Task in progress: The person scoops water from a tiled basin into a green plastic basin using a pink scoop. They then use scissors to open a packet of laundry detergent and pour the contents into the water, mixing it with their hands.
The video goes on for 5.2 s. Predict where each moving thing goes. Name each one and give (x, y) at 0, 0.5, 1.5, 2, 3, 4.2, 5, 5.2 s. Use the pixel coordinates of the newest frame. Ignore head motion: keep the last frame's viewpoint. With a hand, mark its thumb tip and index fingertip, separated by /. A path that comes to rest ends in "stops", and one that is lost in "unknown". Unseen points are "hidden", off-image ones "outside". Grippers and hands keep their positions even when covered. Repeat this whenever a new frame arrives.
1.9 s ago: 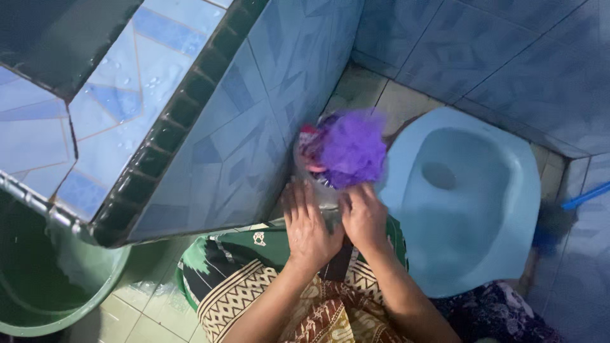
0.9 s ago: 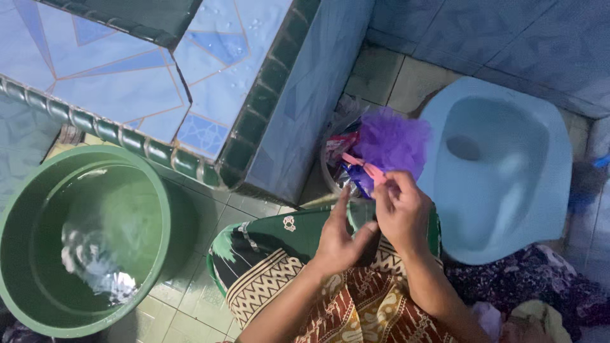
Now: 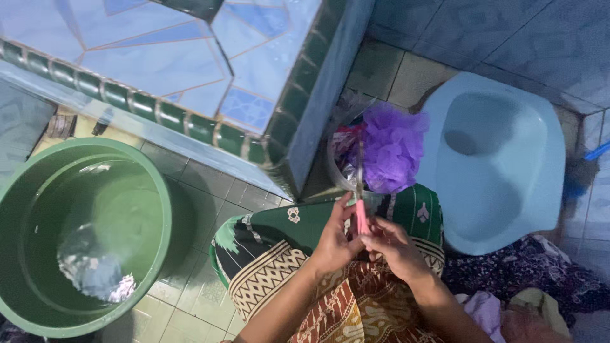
pink-handled scissors: (360, 195) (348, 241) (341, 213) (358, 192) (346, 209) (200, 243) (132, 277) (149, 288)
left hand: (370, 239)/(351, 192) (353, 260)/(360, 218) (344, 216)/(352, 209) (362, 199)/(361, 170) (354, 214)/(357, 188) (207, 237)/(197, 213) (155, 304)/(154, 310) (163, 313)/(167, 322)
right hand: (365, 240)/(358, 231) (348, 275)/(347, 252) (365, 147)/(371, 138) (367, 154)/(369, 137) (372, 230)/(371, 214) (235, 249)/(224, 240) (161, 286)/(145, 268) (179, 285)/(156, 274)

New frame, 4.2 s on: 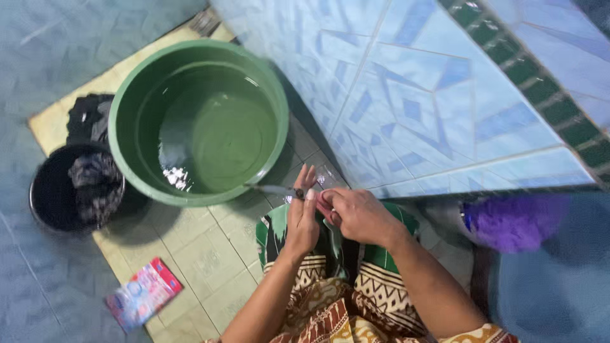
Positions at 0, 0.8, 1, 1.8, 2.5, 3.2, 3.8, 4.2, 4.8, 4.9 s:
pink-handled scissors: (301, 194) (193, 197) (195, 214) (181, 185) (167, 195) (154, 222) (148, 231) (153, 232) stops
pink and blue detergent packet: (145, 294) (145, 294) (145, 294) (145, 294) (145, 294) (145, 294) (145, 294) (155, 306) (187, 255) (183, 256)
left hand: (311, 192)/(304, 167) (215, 230)/(200, 235) (210, 241)/(199, 252) (179, 273)/(169, 288) (184, 316)/(189, 316) (181, 298)/(175, 311) (182, 290)/(195, 289) (181, 290)/(189, 295) (210, 265)/(202, 257) (207, 273)/(196, 261)
right hand: (332, 213)/(326, 201) (213, 217)/(208, 195) (221, 224)/(209, 205) (201, 207)/(198, 184) (183, 221)/(183, 196) (169, 244)/(166, 220) (167, 244)/(158, 228) (170, 243)/(161, 228) (178, 242)/(165, 226) (175, 243)/(163, 227)

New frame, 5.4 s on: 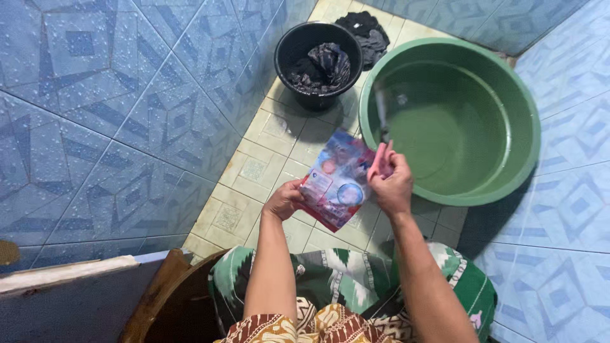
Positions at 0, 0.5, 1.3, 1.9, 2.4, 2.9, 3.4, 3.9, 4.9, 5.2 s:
pink-handled scissors: (385, 138) (378, 150) (392, 156) (355, 204) (355, 214) (353, 215) (353, 221) (349, 221) (350, 224) (350, 214)
pink and blue detergent packet: (338, 181) (360, 184) (341, 201) (313, 199) (312, 204) (314, 206) (315, 210) (316, 214) (316, 214) (305, 204)
left hand: (301, 198)/(316, 183) (357, 229)/(345, 181) (325, 188)/(328, 184) (301, 183)/(306, 180) (301, 187)/(306, 186) (304, 192)/(308, 190) (306, 195)/(310, 192) (306, 199)/(309, 198) (307, 201)/(310, 200) (296, 196)/(297, 198)
right hand: (369, 169)/(381, 157) (360, 183)/(373, 174) (372, 187)/(379, 181) (365, 233)/(367, 236) (378, 249)/(366, 245) (369, 250)/(369, 250) (373, 254)/(361, 250) (362, 256)/(358, 255) (359, 250)/(348, 247) (345, 236)/(350, 241)

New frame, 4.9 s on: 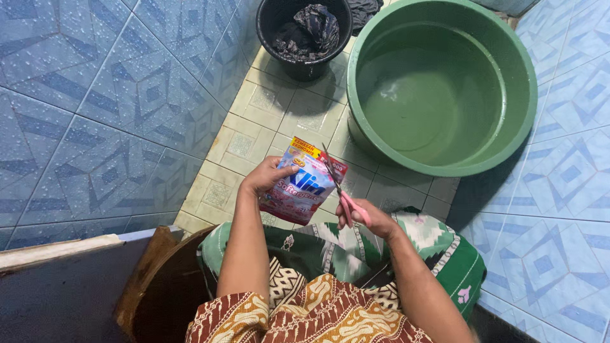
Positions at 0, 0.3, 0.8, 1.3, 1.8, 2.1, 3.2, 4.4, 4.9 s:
pink-handled scissors: (339, 191) (342, 180) (336, 185) (325, 206) stops
pink and blue detergent packet: (302, 182) (292, 173) (296, 172) (309, 186) (342, 209) (386, 231) outside (436, 251) (388, 170)
red corner piece of detergent packet: hidden hidden hidden (329, 177) (391, 219) (442, 253) outside hidden hidden
left hand: (296, 170)/(300, 169) (286, 165)/(288, 167) (286, 171)/(290, 172) (299, 180)/(301, 183) (343, 200)/(336, 202) (383, 222)/(381, 224) outside (479, 214)/(475, 232) (375, 237)/(370, 215)
right hand: (349, 215)/(339, 213) (338, 203)/(343, 207) (334, 204)/(343, 199) (338, 183)/(330, 179) (399, 223)/(394, 225) (446, 264)/(441, 261) outside (432, 266)/(404, 243) (395, 212)/(380, 191)

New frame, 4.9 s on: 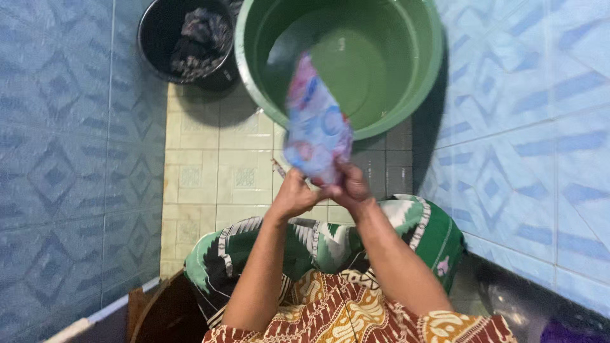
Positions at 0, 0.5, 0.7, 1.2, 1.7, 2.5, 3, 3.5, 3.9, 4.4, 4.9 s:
pink-handled scissors: (283, 174) (285, 187) (291, 185) (337, 182) (390, 225) (434, 223) (439, 228) (443, 221) (442, 221) hidden hidden
pink and blue detergent packet: (316, 124) (241, 178) (249, 181) (299, 169) (388, 184) (383, 169) (398, 189) (413, 193) (412, 180) (420, 116) (379, 73)
left hand: (335, 192)/(325, 173) (261, 194)/(261, 194) (270, 198)/(268, 197) (311, 188)/(312, 193) (386, 206)/(382, 187) (376, 199)/(379, 188) (388, 216)/(390, 206) (410, 219)/(409, 208) (407, 208)/(407, 203) (401, 182)/(392, 136) (344, 144)/(307, 117)
right hand: (341, 160)/(322, 146) (286, 210)/(299, 189) (293, 206)/(302, 191) (313, 196)/(325, 195) (367, 205)/(365, 215) (419, 218)/(437, 233) (413, 220)/(435, 239) (410, 215)/(446, 232) (414, 211)/(399, 211) (419, 152)/(404, 133) (389, 91)/(407, 80)

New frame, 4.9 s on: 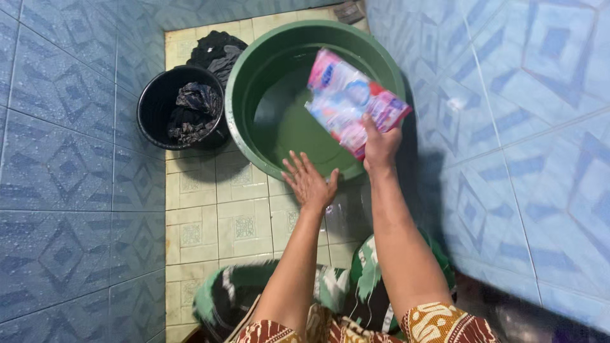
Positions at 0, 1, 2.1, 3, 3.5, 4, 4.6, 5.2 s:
pink and blue detergent packet: (354, 103) (383, 88) (367, 78) (329, 74) (351, 67) (339, 69) (342, 69) (344, 86)
left hand: (337, 171)/(299, 152) (357, 178)/(321, 149) (358, 176)/(315, 143) (358, 175)/(317, 145) (357, 175)/(321, 148) stops
right hand: (366, 116)/(379, 104) (391, 95)/(400, 89) (374, 82)/(382, 69) (346, 76)/(348, 62) (371, 68)/(374, 54) (356, 70)/(357, 56) (363, 72)/(361, 57) (364, 86)/(364, 72)

